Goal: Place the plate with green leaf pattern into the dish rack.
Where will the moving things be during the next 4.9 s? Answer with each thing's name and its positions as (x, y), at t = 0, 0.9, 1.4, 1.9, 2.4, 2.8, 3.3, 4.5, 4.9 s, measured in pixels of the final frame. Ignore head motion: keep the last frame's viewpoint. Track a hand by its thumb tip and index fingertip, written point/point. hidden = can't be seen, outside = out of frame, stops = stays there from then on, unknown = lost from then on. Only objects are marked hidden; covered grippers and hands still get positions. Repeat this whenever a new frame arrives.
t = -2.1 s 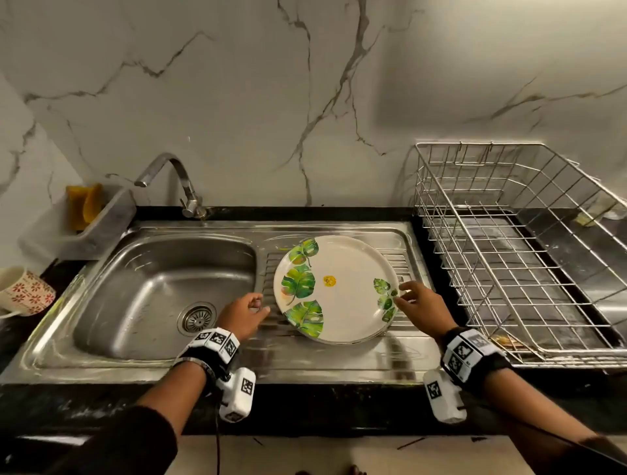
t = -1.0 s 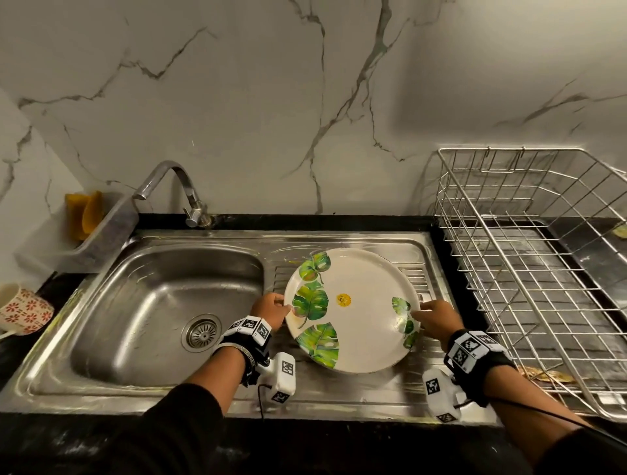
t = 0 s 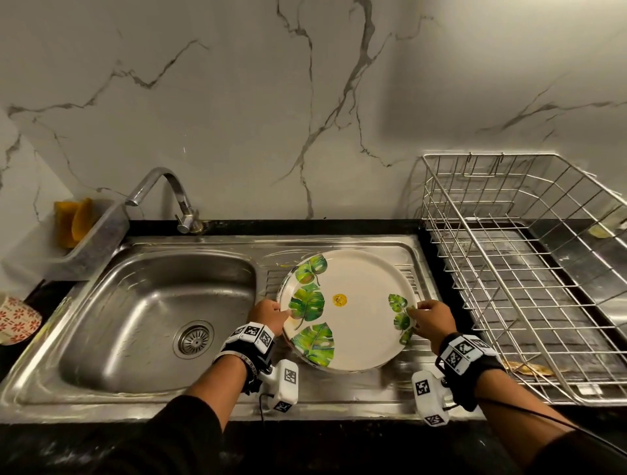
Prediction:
white plate with green leaf pattern: (347, 309) (335, 288) (366, 248) (532, 232) outside (617, 196) (568, 185) (512, 178) (504, 169)
left hand: (296, 313)/(288, 322) (256, 285)/(258, 269) (272, 241)/(275, 226) (392, 226)/(412, 212) (513, 204)/(514, 201) (506, 190)/(497, 190) (482, 185)/(479, 181) (459, 162)/(456, 175) (452, 154)/(448, 166)
right hand: (407, 312)/(411, 313) (409, 287)/(410, 285) (464, 250)/(463, 242) outside outside outside outside (570, 162)/(565, 171) (563, 153)/(560, 166)

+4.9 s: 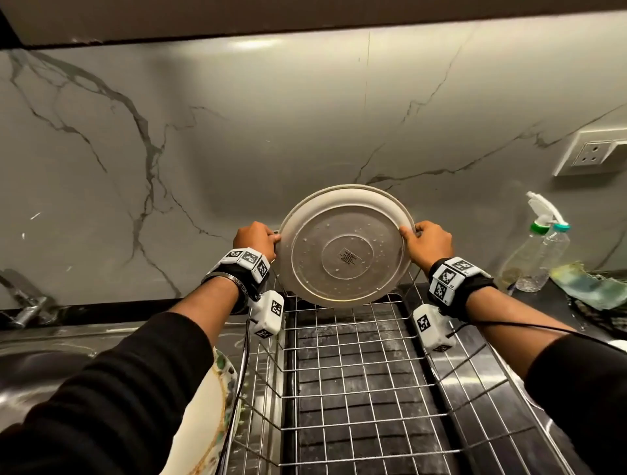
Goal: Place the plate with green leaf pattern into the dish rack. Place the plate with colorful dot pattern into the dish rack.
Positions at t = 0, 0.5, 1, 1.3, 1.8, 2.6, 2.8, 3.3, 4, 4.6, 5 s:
left hand: (278, 235)/(277, 248) (278, 232)/(272, 248) (273, 235)/(269, 245) (274, 235)/(271, 242) (276, 236)/(271, 247) (219, 268)/(211, 272) (174, 291)/(169, 298) (66, 358)/(40, 383) (96, 411)/(92, 418) (92, 411)/(73, 440) (75, 421)/(69, 435)
right hand: (404, 226)/(410, 238) (395, 220)/(403, 236) (392, 223)/(399, 231) (394, 225)/(402, 232) (389, 226)/(402, 230) (318, 249)/(330, 260) (255, 266)/(270, 272) (98, 327)/(128, 329) (208, 419)/(233, 396) (223, 404)/(243, 417) (223, 413)/(240, 419)

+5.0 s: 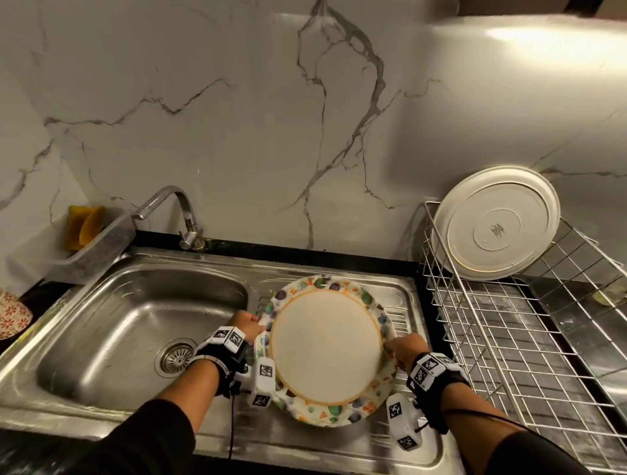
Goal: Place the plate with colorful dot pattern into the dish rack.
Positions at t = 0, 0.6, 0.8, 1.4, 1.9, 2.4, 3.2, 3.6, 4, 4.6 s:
plate with colorful dotted rim: (326, 350) (320, 251) (317, 254) (314, 280) (329, 249) (474, 240) (529, 226) (509, 225) (492, 229) (487, 236)
left hand: (268, 327)/(262, 336) (245, 249)/(240, 241) (247, 249)/(243, 242) (244, 254)/(249, 248) (255, 227)/(250, 208) (386, 212)/(400, 202) (476, 223)/(476, 230) (462, 216)/(465, 227) (456, 211)/(450, 226) (456, 221)/(440, 227)
right hand: (383, 345)/(390, 354) (391, 260)/(399, 267) (391, 261)/(400, 271) (379, 264)/(383, 268) (410, 225)/(413, 225) (581, 229)/(576, 222) (626, 249)/(617, 250) (595, 229)/(587, 247) (567, 231)/(558, 246) (550, 235)/(531, 259)

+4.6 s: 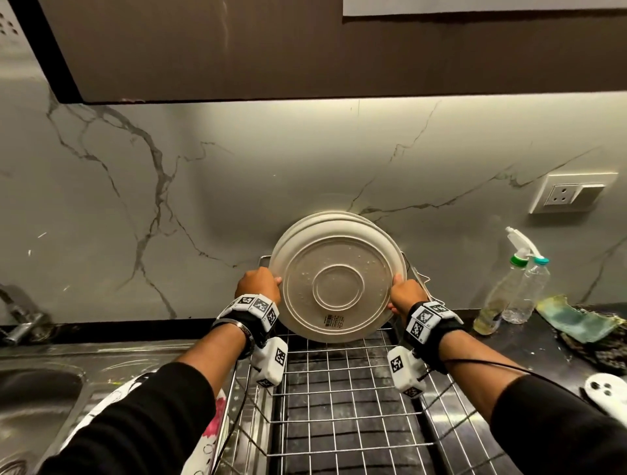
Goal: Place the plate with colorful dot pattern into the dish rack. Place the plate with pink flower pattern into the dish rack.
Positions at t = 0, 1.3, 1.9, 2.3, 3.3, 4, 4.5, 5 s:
white plate with pink flowers: (201, 431) (201, 431) (201, 431) (201, 431) (201, 431) (200, 445) stops
left hand: (276, 278)/(266, 286) (275, 289)/(268, 290) (288, 289)/(274, 290) (287, 289)/(271, 292) (44, 380)/(16, 403) (80, 438)/(65, 453) (72, 445)/(63, 457) (68, 435)/(49, 452)
right hand: (395, 274)/(393, 299) (379, 284)/(393, 289) (375, 286)/(397, 288) (374, 286)/(398, 284) (85, 316)/(115, 301) (193, 423)/(208, 426) (203, 406)/(218, 436) (215, 409)/(213, 423)

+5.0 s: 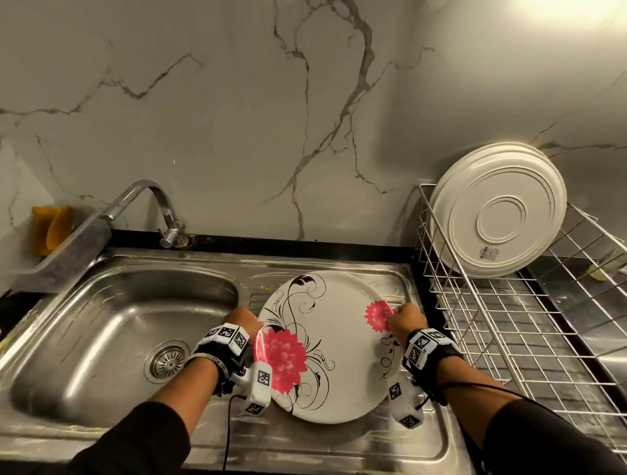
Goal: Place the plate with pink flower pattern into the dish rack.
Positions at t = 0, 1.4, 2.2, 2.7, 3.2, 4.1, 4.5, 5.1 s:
white plate with pink flowers: (328, 347) (315, 263) (367, 162) (497, 156) (552, 196) (516, 223) (500, 229) (501, 230)
left hand: (263, 323)/(258, 334) (236, 267)/(244, 256) (281, 186)/(281, 204) (392, 159)/(393, 179) (475, 193)/(477, 203) (476, 213)/(453, 225) (472, 228)/(451, 236) (473, 235)/(453, 239)
right hand: (388, 315)/(389, 326) (392, 267)/(381, 268) (473, 151)/(452, 181) (616, 151)/(589, 187) outside/(623, 220) (578, 218)/(561, 246) (559, 224)/(533, 249) (552, 227)/(545, 249)

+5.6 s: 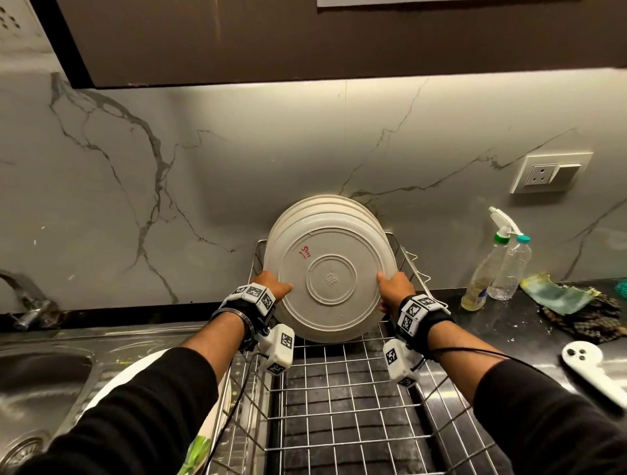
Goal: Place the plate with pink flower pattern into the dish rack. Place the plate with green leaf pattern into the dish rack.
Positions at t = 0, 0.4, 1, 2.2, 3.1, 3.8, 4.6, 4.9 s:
white plate with green leaf pattern: (200, 436) (200, 436) (200, 436) (200, 436) (196, 420) (185, 401) (164, 343) (166, 345)
left hand: (291, 287)/(279, 286) (296, 288)/(277, 288) (296, 284)/(283, 282) (66, 345)/(54, 364) (84, 437)/(77, 436) (68, 413)/(60, 425) (35, 358)/(35, 360) (31, 359)/(46, 358)
right hand: (377, 273)/(385, 283) (375, 273)/(386, 281) (374, 269)/(388, 273) (128, 298)/(156, 285) (219, 402)/(231, 401) (210, 396)/(223, 399) (194, 328)/(204, 327) (193, 341)/(191, 343)

